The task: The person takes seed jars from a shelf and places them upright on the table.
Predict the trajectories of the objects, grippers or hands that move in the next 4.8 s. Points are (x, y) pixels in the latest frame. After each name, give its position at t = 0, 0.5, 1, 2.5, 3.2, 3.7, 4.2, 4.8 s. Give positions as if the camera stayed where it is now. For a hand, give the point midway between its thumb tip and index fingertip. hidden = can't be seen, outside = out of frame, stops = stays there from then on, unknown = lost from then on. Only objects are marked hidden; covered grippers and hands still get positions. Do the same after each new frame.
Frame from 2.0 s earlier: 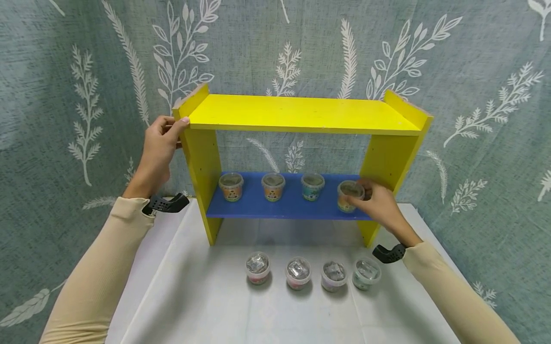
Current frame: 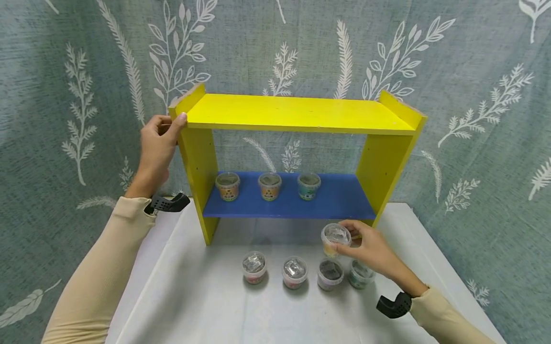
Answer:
seed jar with yellow-orange label: (335, 240) (329, 254) (321, 270) (307, 294) stops
right hand: (327, 234) (321, 247) (311, 267) (298, 292) (300, 291) (301, 268) (306, 229) (311, 196)

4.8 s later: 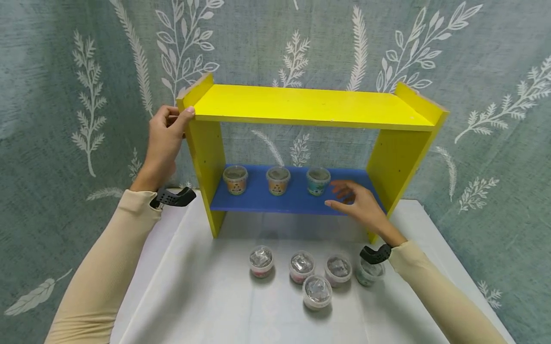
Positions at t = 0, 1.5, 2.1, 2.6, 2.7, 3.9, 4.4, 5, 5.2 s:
seed jar with teal label: (318, 181) (317, 180) (317, 180) (318, 181) (318, 181) (318, 191) (315, 198) (311, 206) (310, 210)
right hand: (321, 193) (312, 174) (310, 173) (311, 173) (312, 173) (312, 185) (309, 193) (306, 201) (305, 204)

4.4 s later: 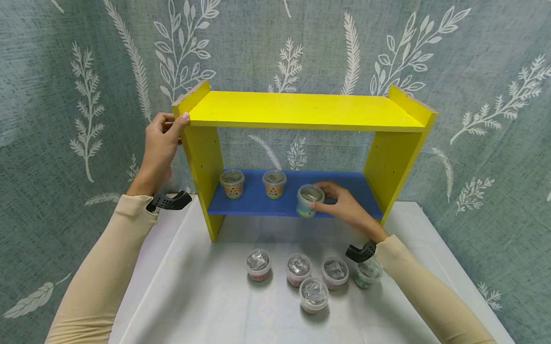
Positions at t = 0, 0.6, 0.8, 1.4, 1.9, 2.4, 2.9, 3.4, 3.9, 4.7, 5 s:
seed jar with teal label: (310, 201) (306, 208) (305, 213) (302, 226) (298, 236) (291, 249) (289, 263) (285, 274) (285, 283) (281, 290) (279, 292)
right hand: (304, 195) (302, 203) (300, 207) (297, 221) (293, 232) (286, 244) (282, 257) (278, 270) (279, 280) (274, 288) (274, 288)

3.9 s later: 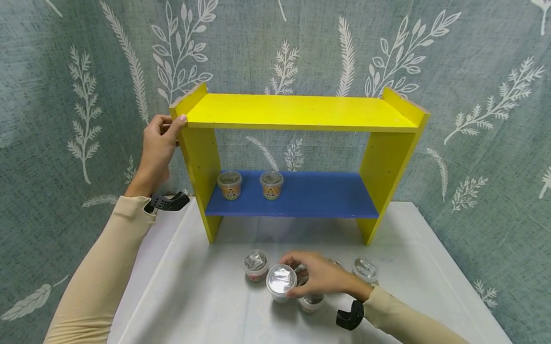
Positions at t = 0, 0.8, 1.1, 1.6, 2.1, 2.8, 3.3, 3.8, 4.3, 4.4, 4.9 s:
right hand: (276, 279) (271, 288) (271, 288) (275, 284) (276, 269) (273, 222) (272, 204) (270, 191) (272, 182) (272, 180) (268, 178)

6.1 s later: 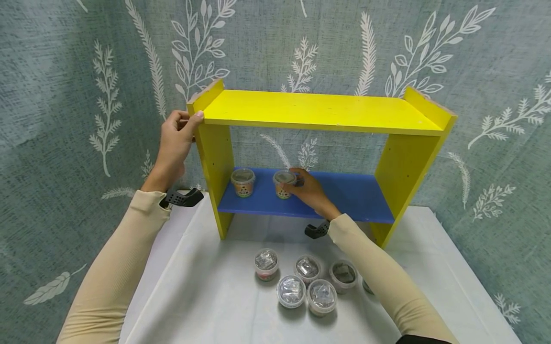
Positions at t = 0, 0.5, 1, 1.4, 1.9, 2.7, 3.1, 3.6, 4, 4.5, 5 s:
seed jar with orange label: (285, 184) (287, 185) (289, 190) (284, 195) (276, 201) (260, 217) (253, 226) (246, 237) (242, 248) (240, 249) (234, 255)
right hand: (278, 176) (281, 176) (283, 181) (278, 187) (270, 196) (254, 212) (247, 221) (240, 234) (237, 245) (235, 245) (229, 253)

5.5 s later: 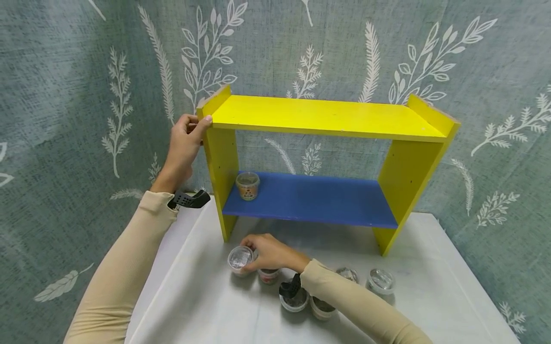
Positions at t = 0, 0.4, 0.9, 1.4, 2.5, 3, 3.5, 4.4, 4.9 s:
right hand: (235, 258) (236, 258) (238, 248) (242, 224) (249, 185) (248, 181) (244, 181) stops

